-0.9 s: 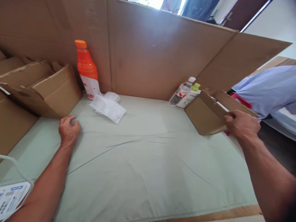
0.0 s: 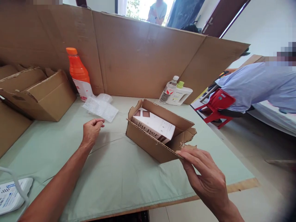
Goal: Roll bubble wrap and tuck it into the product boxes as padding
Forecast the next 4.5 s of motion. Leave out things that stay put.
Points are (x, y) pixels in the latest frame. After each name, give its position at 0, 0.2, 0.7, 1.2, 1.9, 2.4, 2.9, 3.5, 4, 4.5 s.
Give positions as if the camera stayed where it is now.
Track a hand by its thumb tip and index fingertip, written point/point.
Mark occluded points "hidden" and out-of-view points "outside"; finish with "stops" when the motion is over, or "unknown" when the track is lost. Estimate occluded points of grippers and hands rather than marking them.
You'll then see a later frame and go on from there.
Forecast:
open cardboard box with white product carton: (158, 131) (158, 131) (155, 130) (154, 130) (141, 121) (117, 113) (118, 114) (116, 117) stops
large bubble wrap sheet: (101, 109) (101, 109) (102, 110) (114, 169) (124, 175) (124, 175) (124, 175) (124, 175) (124, 175) (125, 179)
left hand: (102, 123)/(104, 121) (101, 128)/(103, 126) (105, 117)/(107, 116) (80, 172)/(81, 180) (118, 137)/(116, 120) (97, 135)/(95, 126) (96, 135)/(96, 130) (93, 145)/(88, 133) (91, 160)/(93, 146) (99, 164)/(100, 164)
right hand: (183, 156)/(177, 153) (182, 150)/(178, 148) (181, 150)/(177, 145) (178, 146)/(187, 130) (151, 138)/(154, 135) (133, 131)/(135, 127) (133, 130)/(135, 127) (138, 149)/(137, 141) (141, 172)/(139, 160) (147, 183)/(143, 178)

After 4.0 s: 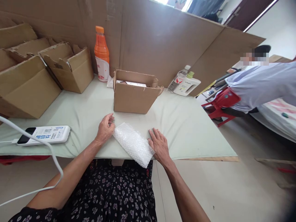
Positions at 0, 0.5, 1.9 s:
large bubble wrap sheet: (134, 144) (134, 145) (132, 129)
left hand: (112, 124)/(113, 114) (120, 126)/(120, 127) (115, 130)/(119, 121)
right hand: (149, 139)/(148, 131) (155, 142)/(151, 141) (156, 121)/(155, 118)

